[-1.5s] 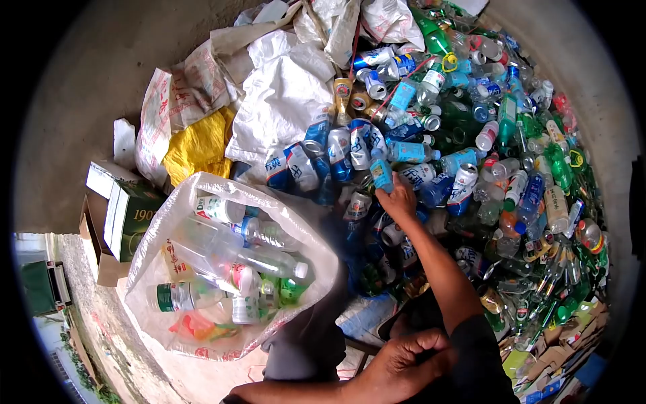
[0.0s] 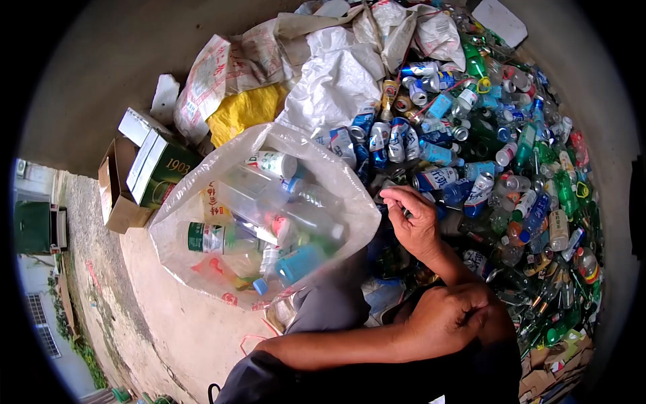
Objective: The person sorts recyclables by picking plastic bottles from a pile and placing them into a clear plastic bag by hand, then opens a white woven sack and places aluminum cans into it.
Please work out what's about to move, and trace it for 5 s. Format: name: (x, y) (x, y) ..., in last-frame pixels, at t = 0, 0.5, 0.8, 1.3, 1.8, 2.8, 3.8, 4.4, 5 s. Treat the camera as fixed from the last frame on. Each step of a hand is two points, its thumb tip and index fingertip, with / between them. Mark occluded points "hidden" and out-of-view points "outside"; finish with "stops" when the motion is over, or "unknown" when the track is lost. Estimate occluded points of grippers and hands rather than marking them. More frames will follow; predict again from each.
clear plastic bag: (264, 216) (264, 216) (264, 216) (264, 216) (264, 216) (264, 216) (259, 205) (272, 213) (247, 211)
plastic bottle with light blue label: (436, 154) (436, 154) (436, 154) (436, 154) (445, 155) (451, 163) (290, 210) stops
left hand: (481, 312)/(478, 310) (481, 305)/(479, 306) (477, 304)/(480, 307) (479, 300)/(478, 306) (472, 299)/(473, 300) (474, 299)/(474, 305) (237, 264)/(234, 256) (184, 136)/(188, 139) (175, 129)/(178, 123)
right hand: (393, 201)/(387, 192) (424, 196)/(427, 183) (422, 191)/(421, 171) (424, 185)/(423, 170) (432, 162)/(434, 146) (455, 160)/(459, 155) (354, 228)/(382, 192) (368, 242)/(364, 228) (359, 243)/(357, 226)

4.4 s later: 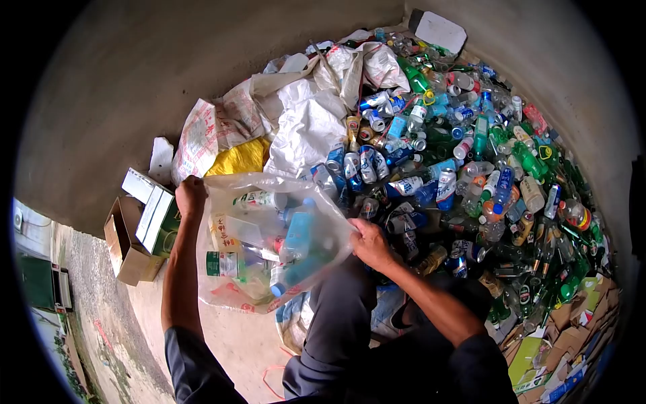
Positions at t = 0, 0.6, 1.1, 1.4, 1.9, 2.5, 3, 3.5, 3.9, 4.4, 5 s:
clear plastic bag: (275, 240) (254, 240) (260, 241) (261, 241) (268, 239) stops
blue plastic drink bottle: (426, 194) (426, 194) (426, 194) (426, 194) (426, 194) (426, 194) (428, 190) (433, 216) (446, 220) (454, 233) (275, 244)
left hand: (198, 180)/(200, 184) (189, 176)/(190, 172) (215, 185)/(198, 174) (221, 186)/(211, 174) (463, 268)/(472, 251) (471, 279)/(479, 269) (469, 265)/(472, 258) (472, 269)/(474, 265) (470, 263)/(471, 252) (445, 260)/(461, 219) (284, 261)/(235, 239)
right hand: (352, 234)/(347, 225) (341, 225)/(337, 213) (341, 237)/(344, 219) (356, 248)/(360, 228) (447, 262)/(450, 257) (429, 206)/(426, 192) (424, 197)/(420, 186) (432, 224)/(441, 201) (452, 223)/(464, 211) (444, 252)/(462, 220) (423, 264)/(420, 252)

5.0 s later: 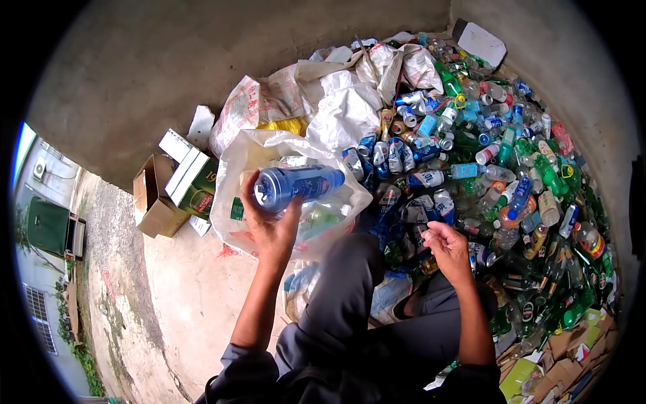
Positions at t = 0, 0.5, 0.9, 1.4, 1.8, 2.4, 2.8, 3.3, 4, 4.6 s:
blue plastic drink bottle: (298, 186) (338, 216) (332, 206) (336, 178) (346, 187) (353, 189) stops
blue plastic drink bottle: (519, 196) (519, 196) (519, 196) (519, 196) (519, 196) (519, 196) (521, 195) (520, 196) (423, 163) (338, 175)
left hand: (303, 200)/(265, 172) (331, 238)/(319, 214) (328, 226)/(312, 208) (344, 190)/(326, 186) (332, 195)/(323, 186) (456, 207)/(460, 198) (473, 241)/(477, 235) (480, 254)/(482, 246) (486, 250)/(488, 245) (480, 238)/(482, 234)
right hand: (428, 236)/(428, 225) (399, 233)/(407, 222) (370, 210)/(375, 213) (369, 208)/(370, 213) (363, 209)/(366, 215) (420, 212)/(428, 218) (513, 206)/(522, 214) (509, 210)/(511, 221) (447, 203)/(446, 200) (377, 209)/(377, 196)

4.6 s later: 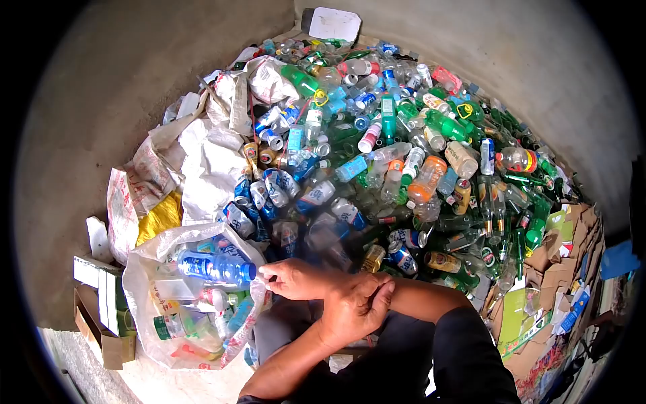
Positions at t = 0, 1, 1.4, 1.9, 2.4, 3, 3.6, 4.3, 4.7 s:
blue plastic drink bottle: (214, 268) (184, 246) (179, 253) stops
wide plastic bottle with orange label: (427, 180) (427, 180) (427, 180) (427, 180) (427, 180) (430, 177) (420, 157) (215, 299) (211, 312)
left hand: (388, 284)/(388, 278) (225, 266)/(217, 253) (200, 258)/(191, 249) (345, 289)/(345, 282) (346, 284)/(345, 282) (348, 282)/(347, 279) (348, 286)/(347, 280) (257, 321)/(239, 283) (218, 307)/(194, 283)
right hand: (267, 285)/(262, 270) (274, 284)/(278, 292) (270, 286)/(277, 293) (300, 250)/(301, 258) (412, 204)/(414, 206) (420, 193)/(418, 197) (416, 185)/(414, 190) (270, 302)/(283, 306) (258, 298)/(257, 285)

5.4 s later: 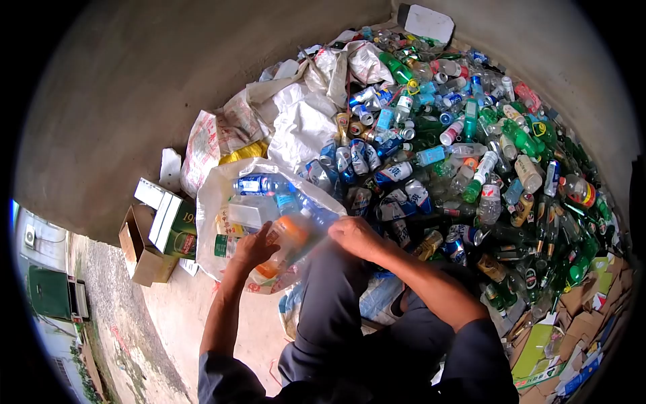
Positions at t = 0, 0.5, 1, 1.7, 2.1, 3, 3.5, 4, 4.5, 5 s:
wide plastic bottle with orange label: (279, 245) (292, 234) (278, 244) stops
white-label bottle with green cap: (486, 167) (486, 167) (486, 167) (485, 167) (485, 167) (401, 177) (261, 216) (220, 222) stops
left hand: (277, 247)/(268, 219) (298, 233)/(290, 209) (427, 234)/(431, 222) (436, 251)/(438, 237) (439, 251)/(441, 235) (412, 236)/(416, 205) (306, 246)/(307, 226) (235, 231)/(239, 219) (234, 244)/(242, 227) (274, 236)/(272, 221)
right hand: (336, 231)/(336, 233) (339, 234)/(339, 234) (407, 190)/(404, 190) (477, 186)/(476, 192) (475, 180)/(476, 187) (432, 211)/(433, 218) (319, 250)/(320, 244) (343, 229)/(349, 218) (337, 227)/(341, 232) (341, 227)/(342, 236)

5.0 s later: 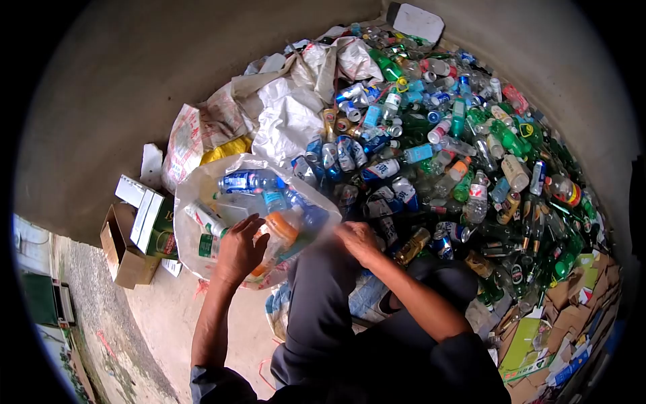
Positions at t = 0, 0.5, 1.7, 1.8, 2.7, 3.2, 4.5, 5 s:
slim clear bottle with orange cap: (452, 177) (452, 177) (454, 178) (459, 179) (292, 203) (233, 279) (240, 278) (240, 278)
left hand: (265, 236)/(263, 220) (423, 249)/(429, 238) (427, 261)/(424, 254) (425, 259)/(422, 251) (237, 295)/(239, 287) (232, 307)/(235, 303) (305, 292)/(311, 284) (419, 252)/(425, 248)
right hand: (334, 225)/(335, 235) (395, 219)/(396, 218) (450, 182)/(451, 190) (456, 184)/(455, 192) (329, 238)/(331, 224) (245, 288)/(260, 274) (449, 269)/(451, 267) (448, 266)/(449, 265)

